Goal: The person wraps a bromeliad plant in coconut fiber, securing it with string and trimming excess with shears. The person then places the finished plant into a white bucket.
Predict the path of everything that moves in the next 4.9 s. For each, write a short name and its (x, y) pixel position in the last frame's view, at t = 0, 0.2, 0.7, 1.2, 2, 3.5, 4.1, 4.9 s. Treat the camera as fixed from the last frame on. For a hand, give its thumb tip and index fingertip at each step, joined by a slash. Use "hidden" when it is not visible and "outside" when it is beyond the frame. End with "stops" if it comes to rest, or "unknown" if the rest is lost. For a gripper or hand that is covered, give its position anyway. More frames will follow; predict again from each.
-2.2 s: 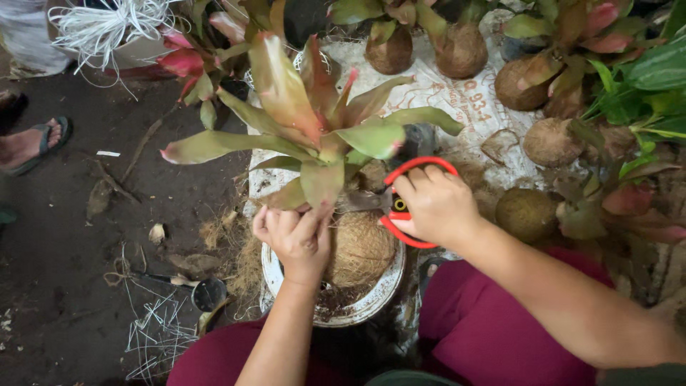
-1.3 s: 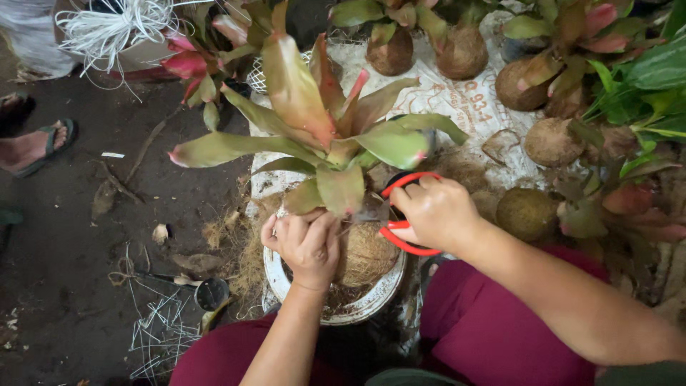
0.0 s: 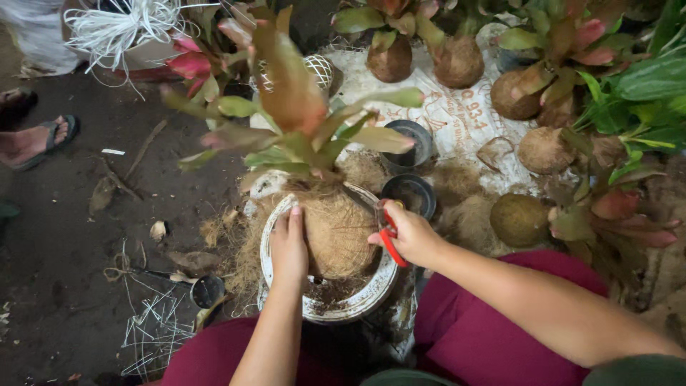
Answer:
red-handled shears: (381, 218) (377, 221) (412, 200) (405, 195) (419, 195) (402, 197) (385, 193) (379, 199)
bromeliad with coconut fiber root ball: (327, 191) (328, 194) (335, 196) (337, 194) (338, 199) (341, 196) stops
left hand: (298, 208)/(299, 209) (311, 216)/(288, 207) (322, 212)/(286, 183) (326, 215)/(302, 179) (332, 216)/(319, 189) (327, 212)/(326, 192) (330, 208)/(333, 193) (334, 210)/(341, 201)
right hand: (371, 241)/(379, 212) (374, 244)/(378, 212) (409, 225)/(422, 185) (402, 216)/(418, 179) (421, 213)/(428, 177) (407, 216)/(416, 176) (390, 215)/(400, 175) (377, 220)/(387, 184)

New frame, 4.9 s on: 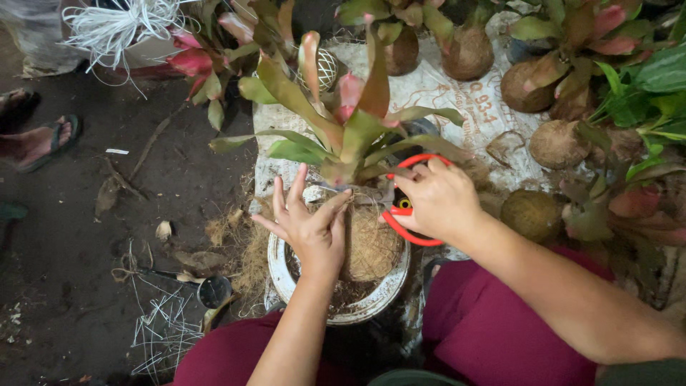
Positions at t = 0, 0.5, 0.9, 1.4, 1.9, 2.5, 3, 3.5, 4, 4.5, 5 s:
red-handled shears: (389, 197) (393, 205) (393, 216) (384, 227) (389, 226) (428, 188) (414, 189) (407, 192) (406, 194) (405, 192) (401, 208)
left hand: (343, 209)/(350, 199) (346, 210)/(353, 201) (277, 212)/(275, 199) (315, 206)/(325, 206) (320, 211)/(302, 208) (328, 214)/(314, 200) (330, 212)/(314, 199) (333, 213)/(315, 199) (341, 215)/(320, 199) stops
right hand: (387, 219)/(397, 182) (391, 225)/(405, 189) (386, 242)/(412, 215) (379, 249)/(405, 222) (383, 249)/(401, 222) (421, 215)/(445, 177) (408, 210)/(426, 170) (402, 215)/(423, 176) (399, 216)/(423, 180) (406, 216)/(424, 177) (398, 229)/(419, 191)

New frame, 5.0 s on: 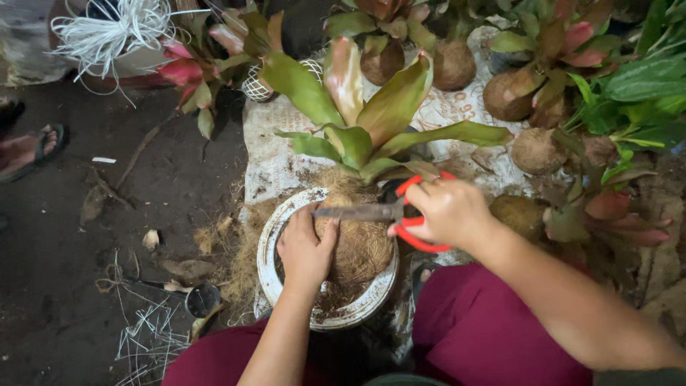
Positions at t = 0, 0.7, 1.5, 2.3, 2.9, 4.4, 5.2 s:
red-handled shears: (393, 212) (367, 255) (374, 251) (397, 235) (392, 215) (417, 191) (399, 195)
bromeliad with coconut fiber root ball: (356, 191) (343, 195) (350, 195) (350, 190) (334, 190) (335, 190) (342, 195)
left hand: (335, 222)/(314, 204) (352, 235)/(308, 221) (249, 203)/(241, 198) (321, 218)/(326, 222) (328, 222)/(295, 213) (337, 233)/(310, 203) (347, 237)/(316, 206)
right hand: (390, 233)/(410, 196) (358, 273)/(381, 240) (365, 270)/(384, 235) (383, 254)/(410, 215) (379, 240)/(379, 195) (416, 213)/(424, 174) (400, 221)/(403, 176)

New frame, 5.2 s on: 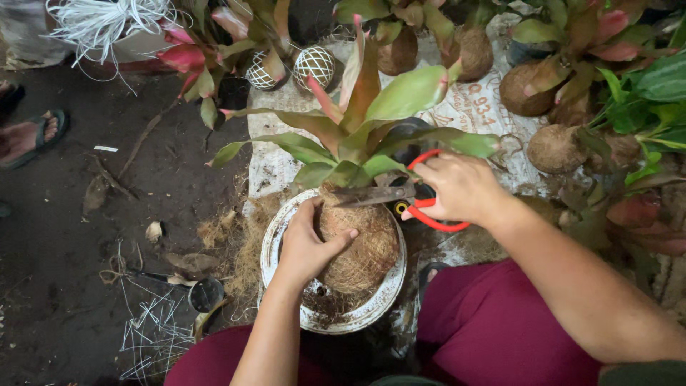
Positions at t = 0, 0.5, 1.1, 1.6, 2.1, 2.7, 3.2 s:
red-handled shears: (409, 192) (428, 186) (416, 194) (408, 199) (408, 200) (403, 203) (408, 243)
bromeliad with coconut fiber root ball: (350, 193) (347, 193) (357, 194) (359, 193) (362, 193) (368, 196) (364, 199)
left hand: (354, 235)/(322, 201) (351, 229)/(320, 197) (361, 229)/(323, 197) (366, 233)/(327, 199) (370, 233)/(329, 198) (378, 237)/(338, 202) (359, 226)/(335, 197)
right hand: (410, 219)/(414, 171) (427, 210)/(447, 172) (423, 213)/(430, 171) (408, 225)/(425, 184) (407, 222)/(428, 188) (403, 226)/(429, 193) (396, 264)/(413, 225)

